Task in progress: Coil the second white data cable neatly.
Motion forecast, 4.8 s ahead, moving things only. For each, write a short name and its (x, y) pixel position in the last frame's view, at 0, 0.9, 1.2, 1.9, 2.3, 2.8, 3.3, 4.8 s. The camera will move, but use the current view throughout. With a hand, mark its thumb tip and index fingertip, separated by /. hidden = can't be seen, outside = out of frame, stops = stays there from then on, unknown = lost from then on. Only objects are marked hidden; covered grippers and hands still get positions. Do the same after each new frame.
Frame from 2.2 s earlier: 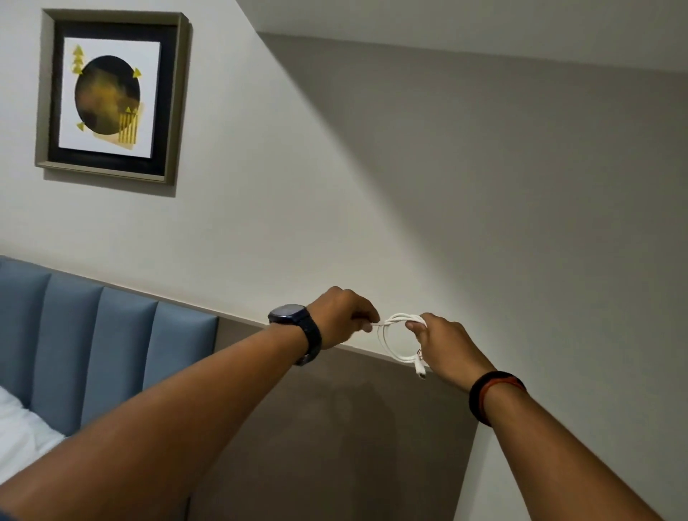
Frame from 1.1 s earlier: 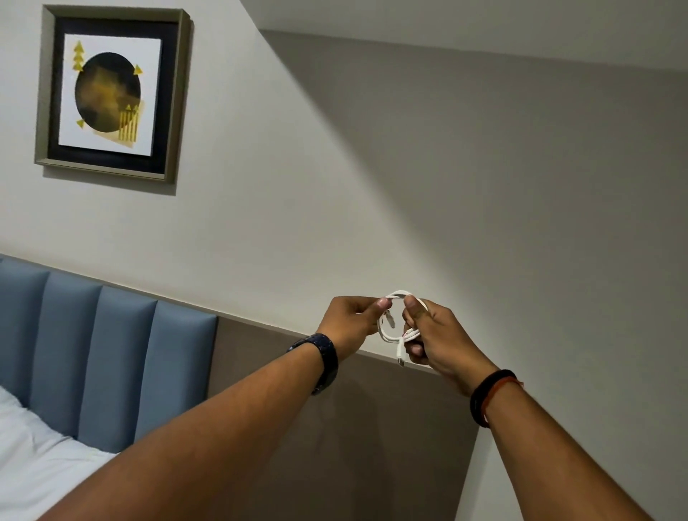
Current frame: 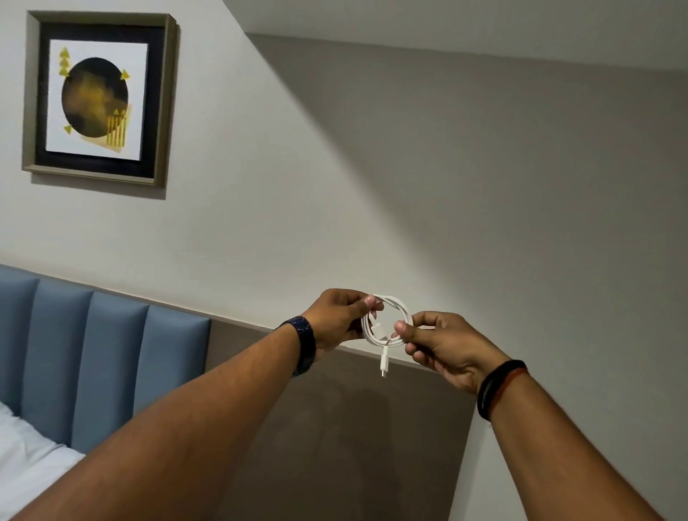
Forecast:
coiled white data cable: (386, 321) (392, 339) (388, 332) (391, 320) (395, 318) (396, 338) (399, 352) (383, 353)
left hand: (374, 298)/(383, 309) (387, 309)/(396, 324) (386, 299)/(384, 322) (382, 288)/(386, 314) (388, 285)/(391, 306) (392, 311)/(388, 328) (403, 323)/(392, 332) (377, 321)/(376, 346)
right hand: (393, 326)/(394, 329) (400, 349)/(402, 346) (379, 350)/(388, 336) (414, 317)/(413, 314) (402, 319)/(401, 320) (382, 343)/(388, 331) (405, 361)/(407, 351) (390, 358)/(399, 351)

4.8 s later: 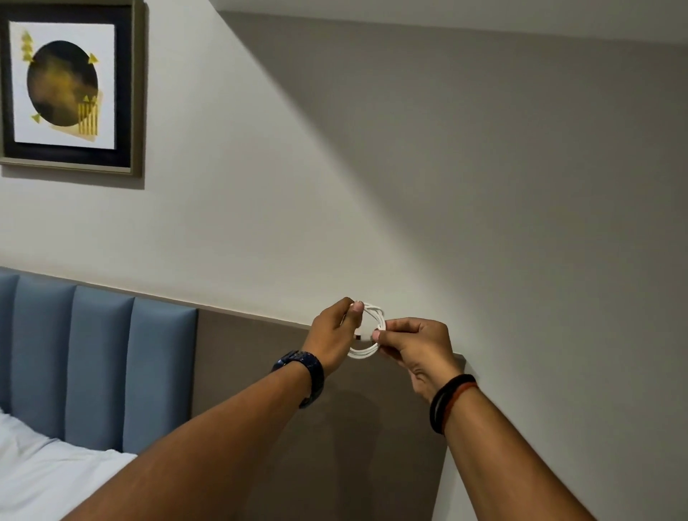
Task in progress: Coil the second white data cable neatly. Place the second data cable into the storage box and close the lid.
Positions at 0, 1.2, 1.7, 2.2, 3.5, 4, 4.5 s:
coiled white data cable: (364, 332) outside outside outside outside outside outside
left hand: (358, 302)/(357, 326) outside outside outside outside outside outside
right hand: (371, 337)/(380, 329) outside outside outside outside outside outside

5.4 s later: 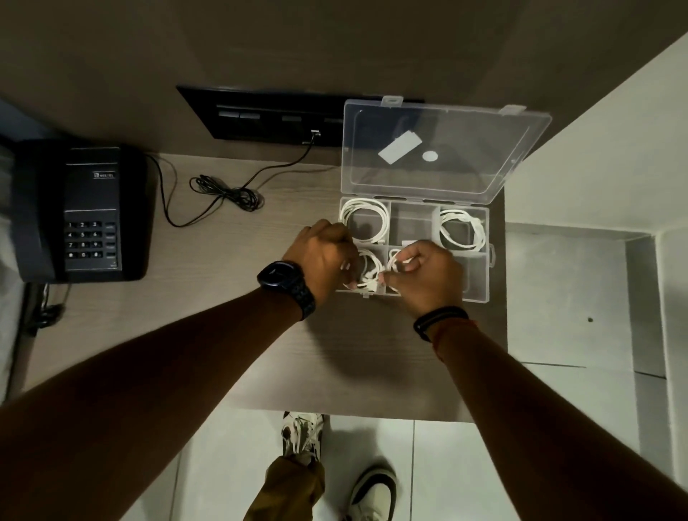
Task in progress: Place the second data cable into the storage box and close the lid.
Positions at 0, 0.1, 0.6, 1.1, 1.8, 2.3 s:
clear plastic storage box with hinged lid: (415, 233) (415, 233) (415, 230) (417, 248) stops
left hand: (351, 274)/(353, 264) (353, 262)/(351, 236) (375, 175)/(359, 100) (356, 308)/(367, 270) (362, 300)/(358, 287) (369, 298)/(368, 261)
right hand: (378, 277)/(393, 262) (399, 255)/(421, 242) (476, 152)/(513, 107) (471, 316)/(460, 286) (447, 307)/(441, 281) (463, 316)/(448, 291)

